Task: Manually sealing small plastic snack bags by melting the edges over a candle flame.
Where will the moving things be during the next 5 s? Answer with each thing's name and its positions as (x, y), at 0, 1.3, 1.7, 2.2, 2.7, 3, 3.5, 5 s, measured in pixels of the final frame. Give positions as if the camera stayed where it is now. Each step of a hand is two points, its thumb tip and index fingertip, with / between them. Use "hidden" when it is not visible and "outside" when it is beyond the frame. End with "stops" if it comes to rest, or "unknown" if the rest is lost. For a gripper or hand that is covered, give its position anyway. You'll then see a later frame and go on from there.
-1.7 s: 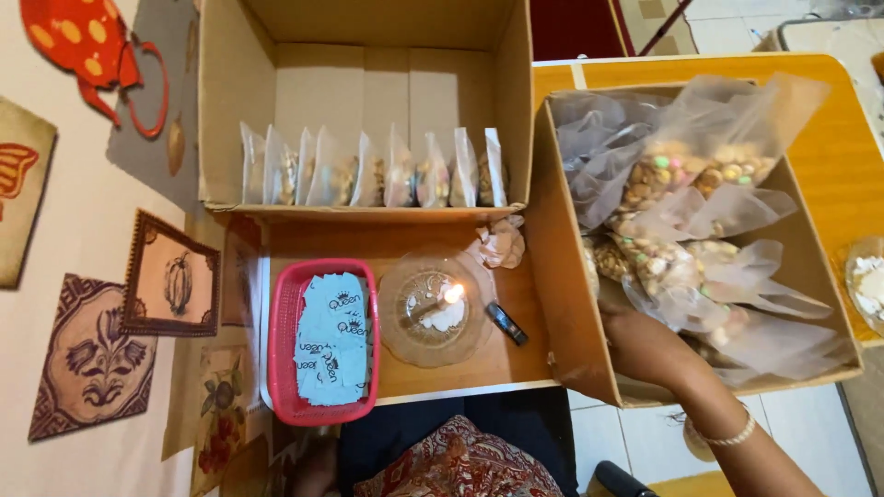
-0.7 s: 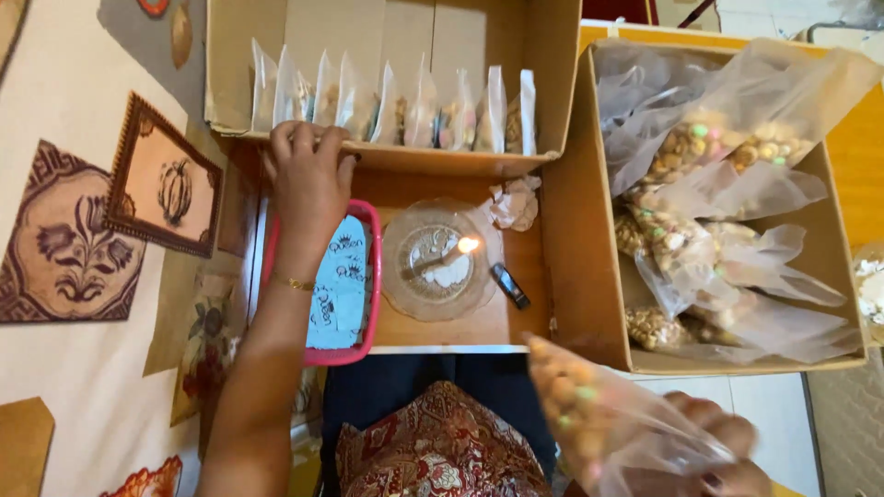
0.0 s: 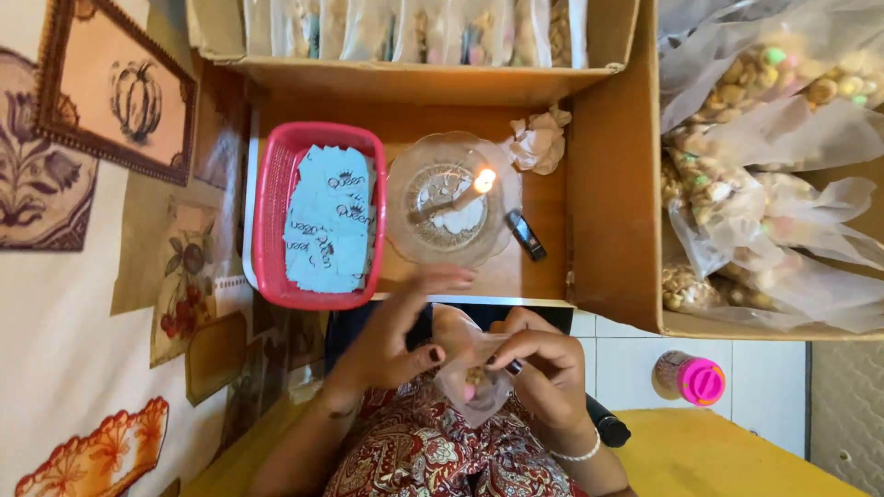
clear plastic bag of snacks: (472, 370) (364, 266) (343, 260) (360, 263) (409, 304) (416, 320) (430, 325) (423, 320)
light blue Queen paper label: hidden hidden hidden hidden (555, 282) (501, 297) (575, 279) (476, 320)
left hand: (445, 335)/(468, 290) (301, 300)/(341, 276) (278, 303)/(314, 270) (287, 300)/(313, 268) (336, 328)/(348, 298) (365, 351)/(376, 306) (349, 302)/(377, 290) (370, 311)/(383, 280)
right hand: (509, 361)/(495, 367) (350, 252)/(342, 230) (349, 250)/(337, 230) (396, 266)/(388, 249) (559, 312)/(534, 301) (460, 346)/(486, 326) (566, 305)/(570, 282) (497, 359)/(483, 307)

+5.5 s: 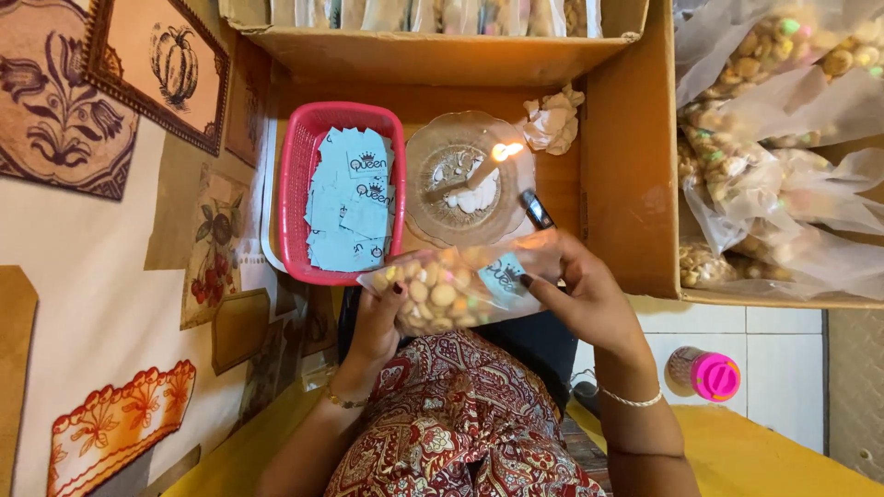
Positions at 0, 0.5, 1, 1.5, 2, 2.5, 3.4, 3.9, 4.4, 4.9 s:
clear plastic bag of snacks: (459, 284) (461, 288) (458, 281) (459, 284) (459, 283) (464, 285) (500, 269) (540, 258) (531, 262) (520, 261)
light blue Queen paper label: (504, 277) (498, 296) (490, 288) (470, 287) (457, 278) (457, 290) hidden hidden hidden hidden
left hand: (402, 283)/(423, 250) (421, 294)/(430, 255) (415, 283)/(426, 245) (417, 283)/(427, 247) (422, 266)/(443, 243) (418, 267)/(442, 247) (500, 290)/(516, 257) (531, 280)/(528, 267) (501, 269)/(494, 260) (483, 259)/(488, 258)
right hand: (521, 279)/(510, 248) (509, 287)/(502, 282) (496, 282)/(495, 279) (492, 276)/(493, 279) (515, 255)/(502, 267) (523, 270)/(497, 274) (527, 283)/(532, 274) (543, 280)/(558, 289) (555, 253)/(554, 264) (567, 255)/(568, 268)

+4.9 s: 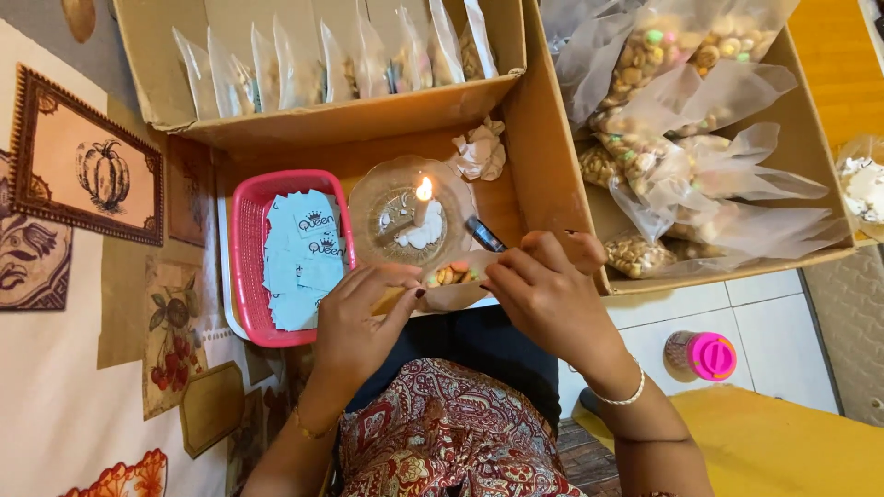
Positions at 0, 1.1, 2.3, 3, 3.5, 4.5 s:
clear plastic bag of snacks: (450, 283) (454, 276) (460, 275) (449, 273) (444, 266) (442, 243)
left hand: (417, 288)/(419, 286) (418, 289)/(424, 276) (416, 296)/(418, 297) (397, 285)/(400, 282) (393, 275)/(393, 277) (386, 262)/(385, 259)
right hand: (492, 270)/(496, 281) (494, 275)/(486, 238) (501, 250)/(498, 251) (501, 247)/(482, 238) (485, 225)/(481, 227) (458, 192)/(455, 201)

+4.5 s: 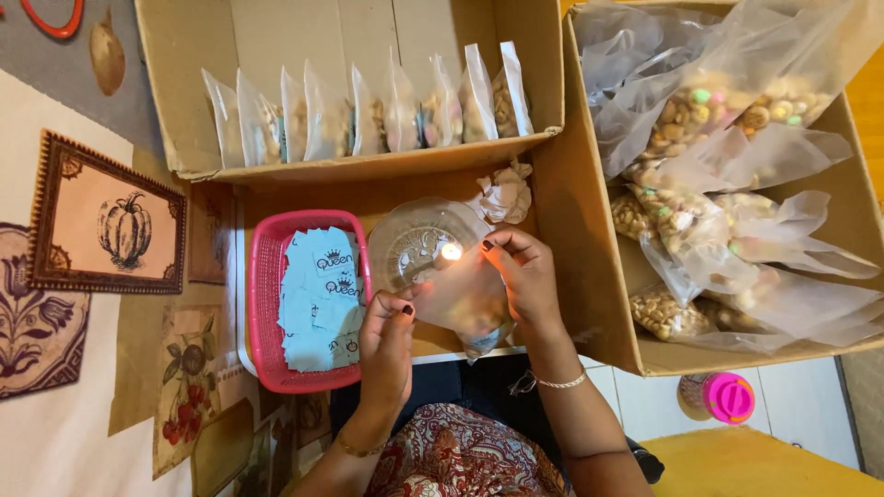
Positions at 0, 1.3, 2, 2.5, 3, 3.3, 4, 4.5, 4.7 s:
clear plastic bag of snacks: (467, 298) (450, 308) (460, 335) (471, 338) stops
left hand: (408, 314)/(407, 312) (395, 331)/(387, 330) (442, 332)/(431, 311) (447, 322)/(448, 327) stops
right hand: (486, 246)/(483, 256) (462, 256)/(460, 267) (482, 293)/(477, 298) (484, 306)/(472, 295) (488, 289)/(485, 292) (479, 304)/(474, 306) (486, 289)/(483, 290) (482, 290)/(476, 290) (468, 303)/(466, 307)

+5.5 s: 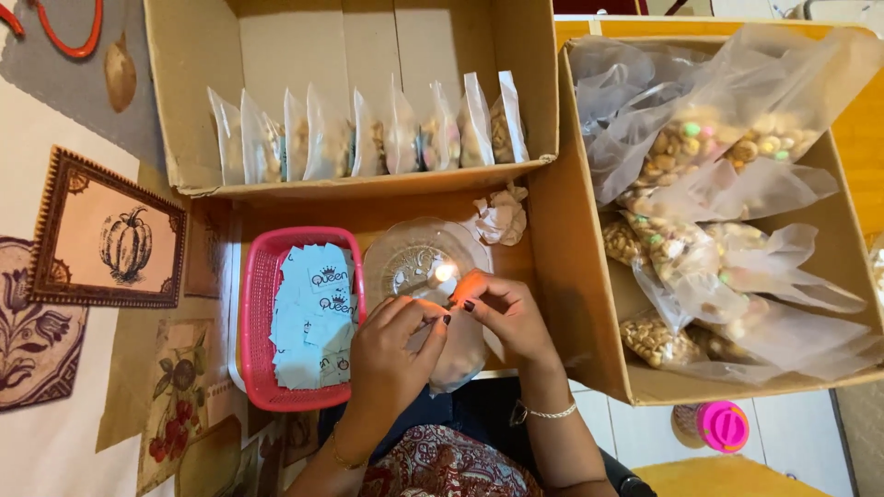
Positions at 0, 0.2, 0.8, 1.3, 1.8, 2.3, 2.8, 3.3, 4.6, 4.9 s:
clear plastic bag of snacks: (457, 348) (456, 343) (457, 327) (450, 328) (454, 323) (448, 329) (449, 330) (452, 327) (464, 366) (463, 366)
light blue Queen paper label: (457, 380) (462, 376) (469, 364) (462, 365) (466, 361) (462, 366) (462, 368) (462, 363) hidden hidden
left hand: (436, 322)/(439, 319) (438, 313)/(436, 312) (429, 297)/(432, 307) (417, 301)/(424, 310) (424, 291)/(432, 298) (412, 300)/(423, 304) (414, 303)/(424, 307) (416, 299)/(426, 300) (438, 358)/(436, 365) (436, 359)/(436, 366)
right hand: (465, 300)/(458, 309) (471, 291)/(463, 297) (471, 274)/(467, 289) (463, 273)/(465, 285) (473, 264)/(473, 277) (458, 271)/(460, 284) (462, 273)/(463, 286) (465, 267)/(466, 280) (485, 328)/(480, 317) (485, 319)/(485, 322)

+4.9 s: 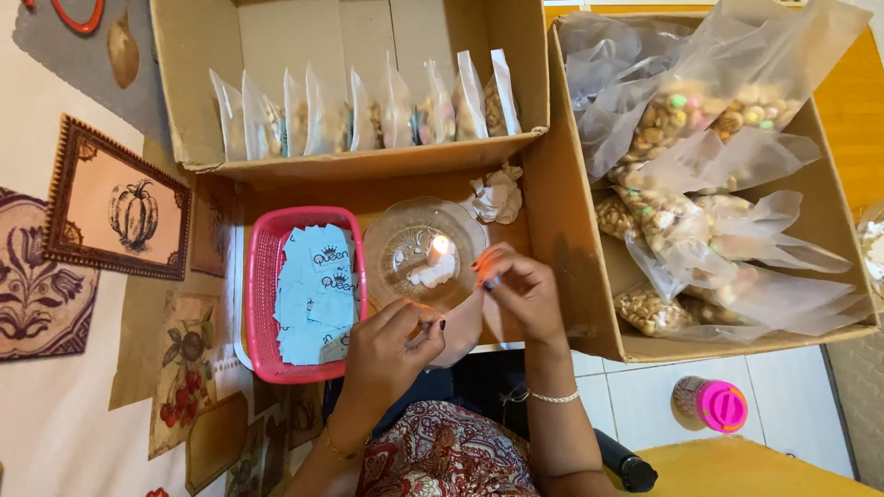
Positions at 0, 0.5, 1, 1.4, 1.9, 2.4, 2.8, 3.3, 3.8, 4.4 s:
clear plastic bag of snacks: (460, 327) (458, 324) (452, 311) (450, 302) (449, 300) (449, 300) (457, 317) (464, 322) (457, 310) (445, 303)
left hand: (434, 322)/(433, 327) (431, 318)/(430, 322) (425, 286)/(428, 292) (417, 268)/(423, 276) (415, 266)/(423, 272) (415, 266)/(422, 272) (431, 299)/(438, 306) (441, 308)/(444, 313) (428, 302)/(424, 295) (392, 283)/(398, 279)
right hand: (480, 281)/(480, 285) (489, 270)/(488, 268) (471, 261)/(471, 273) (462, 246)/(461, 255) (460, 243)/(459, 250) (457, 242)/(456, 250) (468, 285)/(463, 271) (502, 272)/(494, 266) (472, 264)/(471, 274) (465, 251)/(459, 264)

